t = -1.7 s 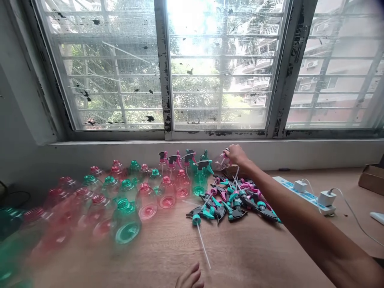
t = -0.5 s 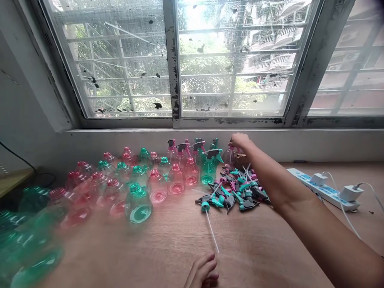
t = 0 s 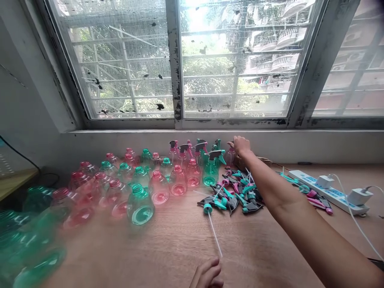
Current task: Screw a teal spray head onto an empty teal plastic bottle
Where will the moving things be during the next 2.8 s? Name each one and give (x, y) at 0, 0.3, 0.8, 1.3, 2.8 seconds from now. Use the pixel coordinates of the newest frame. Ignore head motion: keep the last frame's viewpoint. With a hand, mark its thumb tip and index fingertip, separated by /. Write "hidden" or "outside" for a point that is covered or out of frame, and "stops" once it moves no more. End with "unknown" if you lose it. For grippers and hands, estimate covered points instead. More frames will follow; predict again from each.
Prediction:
translucent teal plastic bottle: (141, 206) (141, 206) (141, 206) (150, 211) hidden
teal and gray spray head with tube: (208, 205) (208, 205) (208, 205) (208, 205) (318, 276)
right hand: (231, 145)/(233, 141) (231, 142)/(232, 137) (238, 136)/(242, 127) (241, 149)/(240, 144) (306, 262)/(305, 253)

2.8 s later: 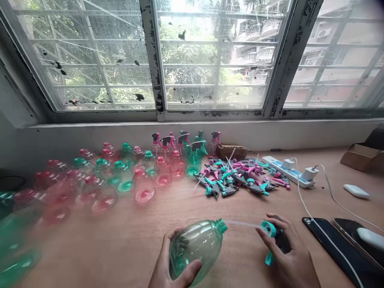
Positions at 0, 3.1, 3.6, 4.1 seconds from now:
translucent teal plastic bottle: hidden (213, 238) (210, 238) (212, 246)
teal and gray spray head with tube: (273, 238) (256, 256) (255, 257) (259, 265)
right hand: (263, 229)/(264, 222) (242, 258)/(241, 244) (243, 258)/(242, 242) (245, 269)/(243, 256)

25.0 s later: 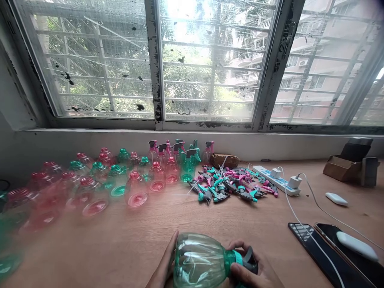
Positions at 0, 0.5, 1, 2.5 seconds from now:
right hand: (234, 267)/(229, 255) (234, 264)/(230, 254) (233, 259)/(229, 252) (232, 263)/(229, 254)

